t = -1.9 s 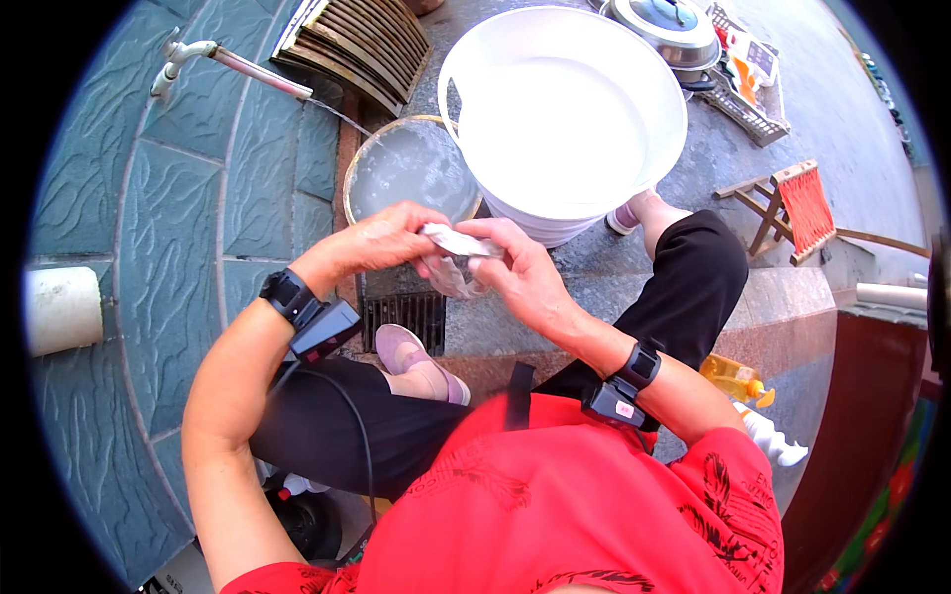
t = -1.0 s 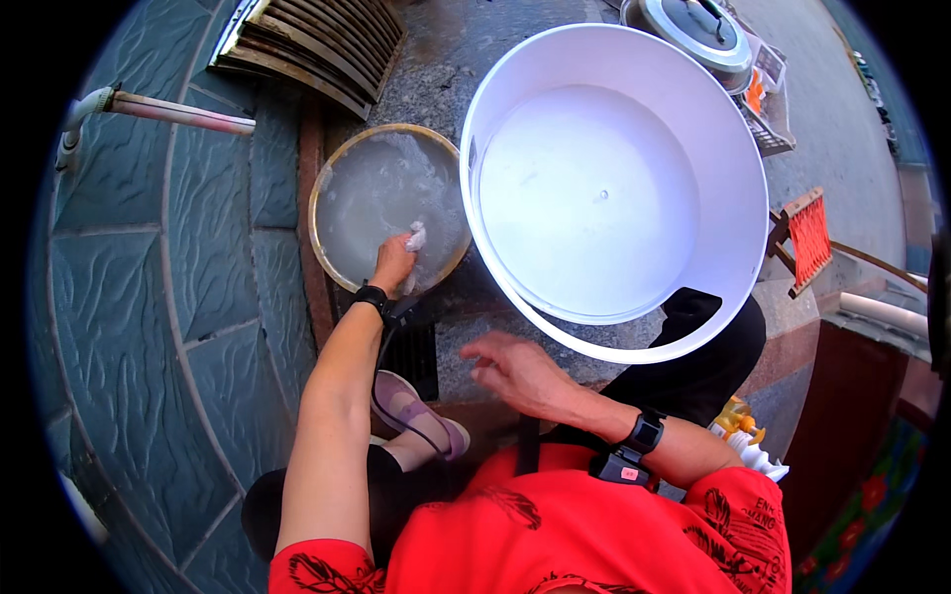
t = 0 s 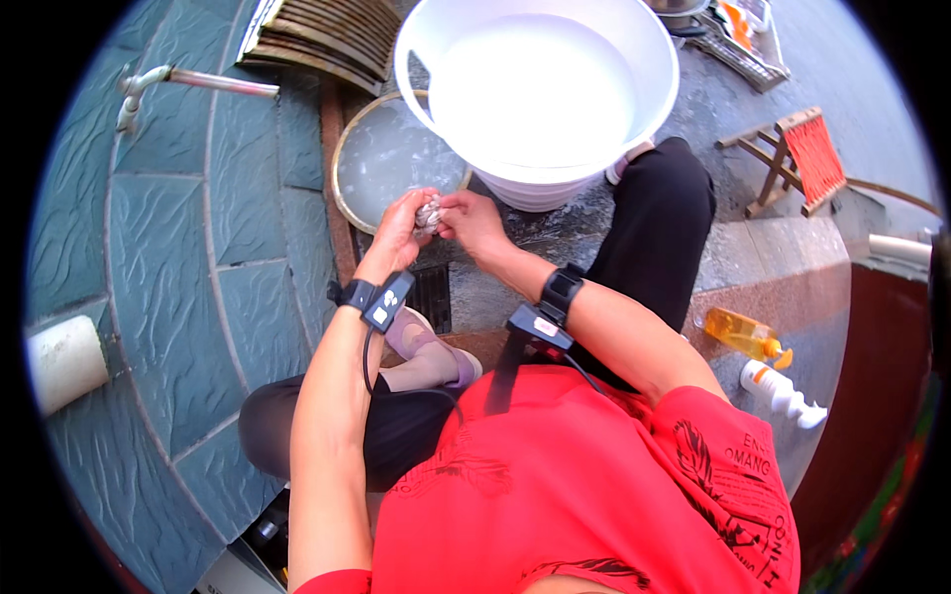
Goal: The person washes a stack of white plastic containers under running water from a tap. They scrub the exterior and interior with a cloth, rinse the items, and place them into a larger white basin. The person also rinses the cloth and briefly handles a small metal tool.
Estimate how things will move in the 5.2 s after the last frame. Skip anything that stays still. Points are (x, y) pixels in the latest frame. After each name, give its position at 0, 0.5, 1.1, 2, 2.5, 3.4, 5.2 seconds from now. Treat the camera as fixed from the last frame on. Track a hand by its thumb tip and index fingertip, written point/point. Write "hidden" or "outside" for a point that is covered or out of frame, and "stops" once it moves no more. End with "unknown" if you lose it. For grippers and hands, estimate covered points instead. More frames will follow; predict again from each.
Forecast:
off-white cloth: (428, 217) (382, 230) (399, 236) (428, 248) (502, 336) hidden (335, 230)
small black-handled knife: hidden hidden hidden hidden (511, 358) hidden (352, 189)
left hand: (421, 190)/(429, 192) (382, 192)/(382, 205) (369, 189)/(372, 211) (443, 240)/(442, 237) (501, 347)/(506, 336) (528, 354)/(526, 348) (357, 200)/(364, 190)
right hand: (442, 213)/(435, 208) (427, 278)/(421, 268) (704, 288)/(698, 284) (611, 153)/(612, 144) (617, 152)/(616, 143) (679, 307)/(675, 298) (371, 245)/(379, 213)

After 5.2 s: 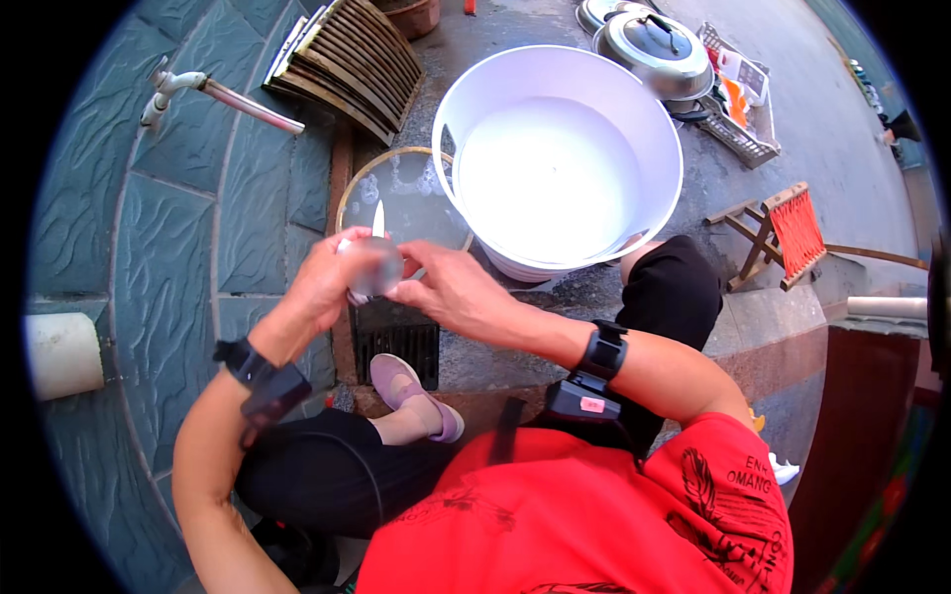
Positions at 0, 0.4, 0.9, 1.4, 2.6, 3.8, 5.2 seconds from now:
off-white cloth: (354, 275) (379, 279) (381, 241) (333, 235) (350, 245) (528, 118) (515, 204)
small black-handled knife: (379, 238) (411, 261) (405, 238) (437, 257) (426, 269) hidden (523, 114)
left hand: (381, 249)/(386, 240) (375, 281)/(389, 251) (366, 229)/(403, 214) (274, 188)/(303, 179) (325, 187)/(342, 181) (439, 161)/(451, 98) (472, 225)/(446, 168)
right hand: (396, 297)/(404, 267) (413, 297)/(419, 283) (408, 263)/(409, 241) (424, 282)/(432, 278) (419, 278)/(425, 278) (549, 169)/(533, 66) (525, 125)/(522, 109)

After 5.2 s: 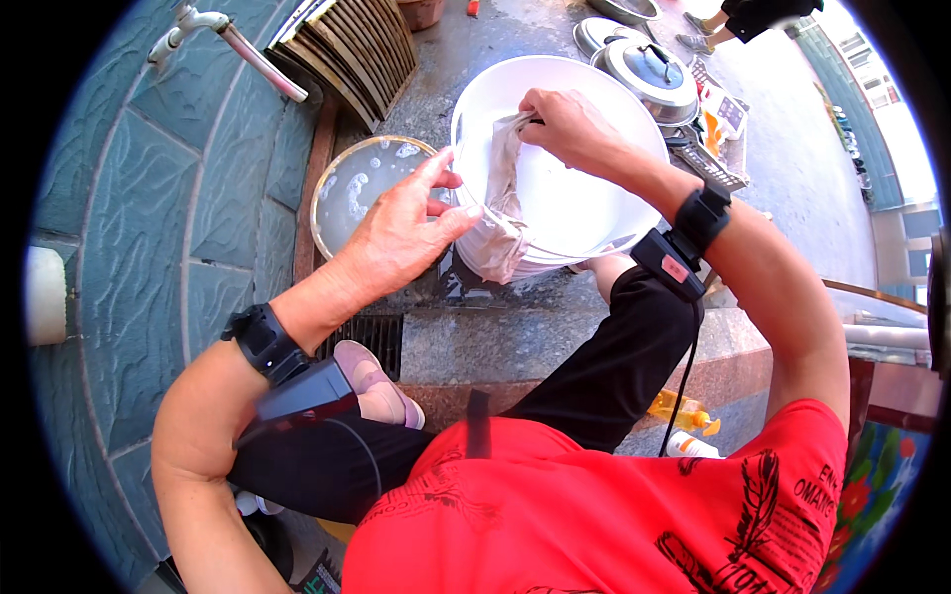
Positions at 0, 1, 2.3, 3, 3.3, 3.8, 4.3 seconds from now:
off-white cloth: (504, 200) (523, 216) (532, 216) (523, 224) (520, 227) (521, 226) (529, 234)
small black-handled knife: (528, 117) hidden (506, 115) (500, 128) (496, 134) (493, 127) (517, 139)
left hand: (473, 212)/(449, 156) (472, 199)/(463, 182) stops
right hand: (526, 127)/(524, 113) (490, 132)/(492, 129) (505, 125)/(505, 115) (489, 130)/(493, 130) (488, 142)/(490, 142) (491, 147)/(487, 146) (511, 130)/(514, 146)

